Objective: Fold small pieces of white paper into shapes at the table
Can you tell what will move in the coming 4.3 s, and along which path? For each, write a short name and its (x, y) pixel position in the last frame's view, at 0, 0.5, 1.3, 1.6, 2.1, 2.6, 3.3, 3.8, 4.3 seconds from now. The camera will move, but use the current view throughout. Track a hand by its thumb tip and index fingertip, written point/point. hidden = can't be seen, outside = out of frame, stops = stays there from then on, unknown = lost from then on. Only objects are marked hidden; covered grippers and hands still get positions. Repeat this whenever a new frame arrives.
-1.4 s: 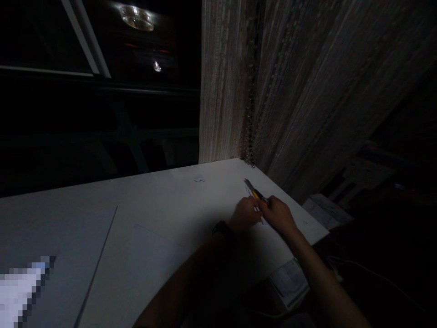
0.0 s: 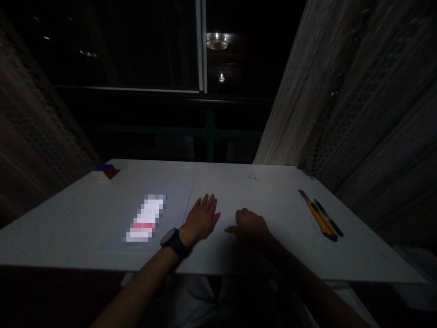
white paper folded into a triangle: (220, 225) (220, 225) (224, 216) (228, 217) (231, 213) (232, 212) (236, 204) stops
left hand: (218, 214)/(218, 201) (218, 216)/(212, 201) (217, 203)/(215, 205) (215, 205)/(210, 210) (214, 204)/(210, 210) (213, 203)/(209, 207) (214, 200)/(210, 207) (214, 201)/(209, 207) (215, 197)/(213, 196)
right hand: (228, 228)/(238, 220) (231, 225)/(239, 224) (240, 214)/(241, 215) (250, 211)/(252, 212) (257, 206)/(258, 207) (261, 201)/(263, 201) (257, 187)/(255, 192) (253, 191)/(253, 195) (255, 191)/(256, 196)

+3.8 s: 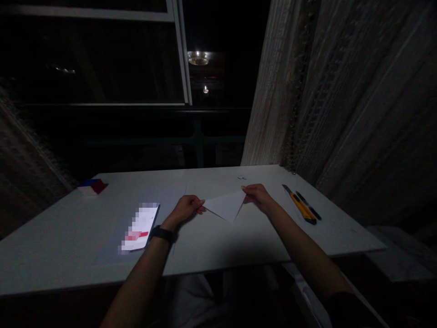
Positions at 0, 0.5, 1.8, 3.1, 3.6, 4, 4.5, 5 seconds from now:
white paper folded into a triangle: (227, 205) (230, 205) (224, 193) (220, 195) (223, 198) (221, 200) stops
left hand: (207, 201)/(203, 208) (208, 197)/(206, 197) (224, 206)/(216, 186) (213, 194)/(213, 191) (213, 193)/(214, 190) (211, 192)/(213, 191) stops
right hand: (241, 188)/(243, 193) (243, 188)/(245, 193) (229, 194)/(233, 201) (234, 194)/(240, 197) (234, 196)/(234, 193) stops

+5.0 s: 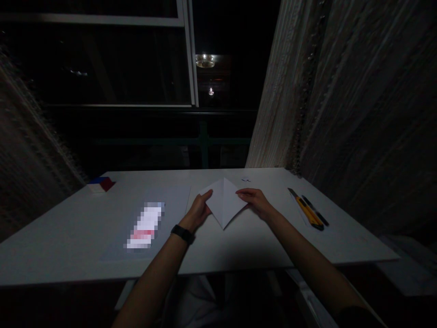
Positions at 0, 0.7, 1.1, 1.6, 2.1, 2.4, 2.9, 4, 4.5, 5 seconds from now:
left hand: (214, 192)/(216, 191) (214, 193)/(217, 193) (214, 193)/(217, 192) (214, 194)/(217, 193) (214, 194)/(216, 194) (215, 193)/(216, 193) (215, 194)/(221, 192) (224, 201)/(222, 194) (225, 202)/(224, 195) (223, 199)/(220, 191)
right hand: (239, 196)/(237, 194) (239, 197)/(236, 194) (239, 197)/(236, 195) (239, 198)/(236, 195) (238, 199)/(236, 195) (239, 198)/(236, 194) (239, 194)/(236, 191) (240, 190)/(241, 196) (242, 188)/(244, 196) (233, 196)/(236, 204)

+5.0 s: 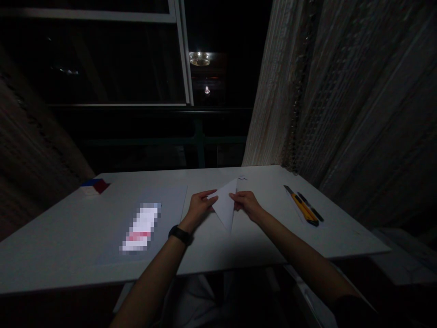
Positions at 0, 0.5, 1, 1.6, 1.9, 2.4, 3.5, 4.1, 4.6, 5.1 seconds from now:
white paper folded into a triangle: (226, 203) (227, 226) (226, 227) (225, 226) (222, 220) (218, 208) (222, 212) (220, 204) (215, 202) (214, 199)
left hand: (220, 198)/(217, 191) (224, 202)/(222, 206) (216, 194)/(217, 198) (222, 201)/(222, 206) (216, 197)/(214, 202) (206, 190)/(204, 195) (204, 188)/(206, 190) (217, 194)/(218, 198) (211, 191)/(211, 195) (202, 185)/(214, 189)
right hand: (230, 195)/(233, 203) (226, 211)/(233, 214) (226, 215)/(235, 219) (225, 214)/(233, 217) (225, 212)/(232, 216) (236, 205)/(241, 211) (231, 208)/(236, 211) (231, 202)/(232, 207) (223, 216)/(221, 195) (223, 211)/(220, 196)

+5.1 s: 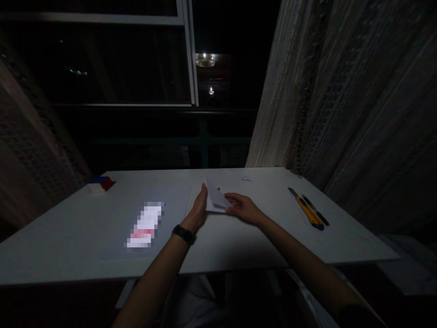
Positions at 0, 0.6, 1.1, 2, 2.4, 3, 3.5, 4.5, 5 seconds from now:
white paper folded into a triangle: (217, 200) (224, 193) (219, 195) (221, 224) (219, 219) (230, 208) (232, 208) (229, 211) (230, 210)
left hand: (206, 185)/(218, 189) (216, 193)/(216, 187) (209, 186)/(217, 189) (215, 192)/(221, 195) (219, 195)/(225, 197) (220, 197)/(219, 195) (222, 195)/(221, 195) stops
right hand: (226, 212)/(223, 196) (240, 189)/(233, 190) (234, 198)/(230, 193) (236, 224)/(225, 214) (230, 219)/(228, 220) (233, 197)/(237, 201) (232, 196)/(234, 198) (225, 200)/(225, 200) (226, 198)/(225, 199)

